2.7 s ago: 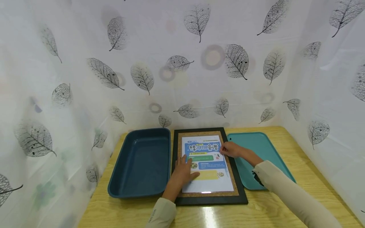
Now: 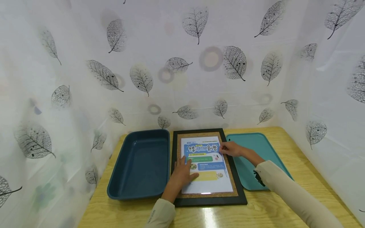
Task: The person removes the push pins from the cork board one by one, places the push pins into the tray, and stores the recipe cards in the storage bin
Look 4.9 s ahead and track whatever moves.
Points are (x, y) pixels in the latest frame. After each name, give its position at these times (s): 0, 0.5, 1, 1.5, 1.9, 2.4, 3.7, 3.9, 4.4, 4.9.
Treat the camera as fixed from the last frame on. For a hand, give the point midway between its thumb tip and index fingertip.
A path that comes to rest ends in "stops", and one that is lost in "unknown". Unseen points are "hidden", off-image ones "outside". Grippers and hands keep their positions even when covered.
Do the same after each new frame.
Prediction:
red push pin: (220, 150) (220, 148) (223, 145) (229, 143) (232, 143) (233, 147) (234, 149) (234, 149) (234, 150) hidden
right hand: (220, 152) (221, 150) (224, 148) (229, 145) (232, 145) (234, 148) (234, 151) (234, 151) (231, 150) (222, 153)

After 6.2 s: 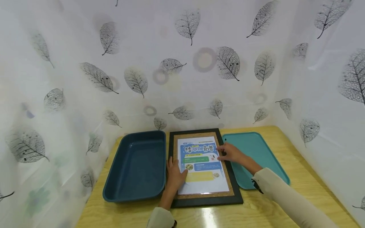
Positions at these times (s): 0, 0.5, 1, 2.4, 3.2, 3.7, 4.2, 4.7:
stack of colorful recipe cards: (201, 163) (201, 163) (201, 164) (201, 162) (185, 151) (153, 153) (135, 161) (137, 163)
left hand: (182, 165) (182, 164) (182, 166) (177, 158) (158, 150) (127, 153) (110, 160) (112, 162)

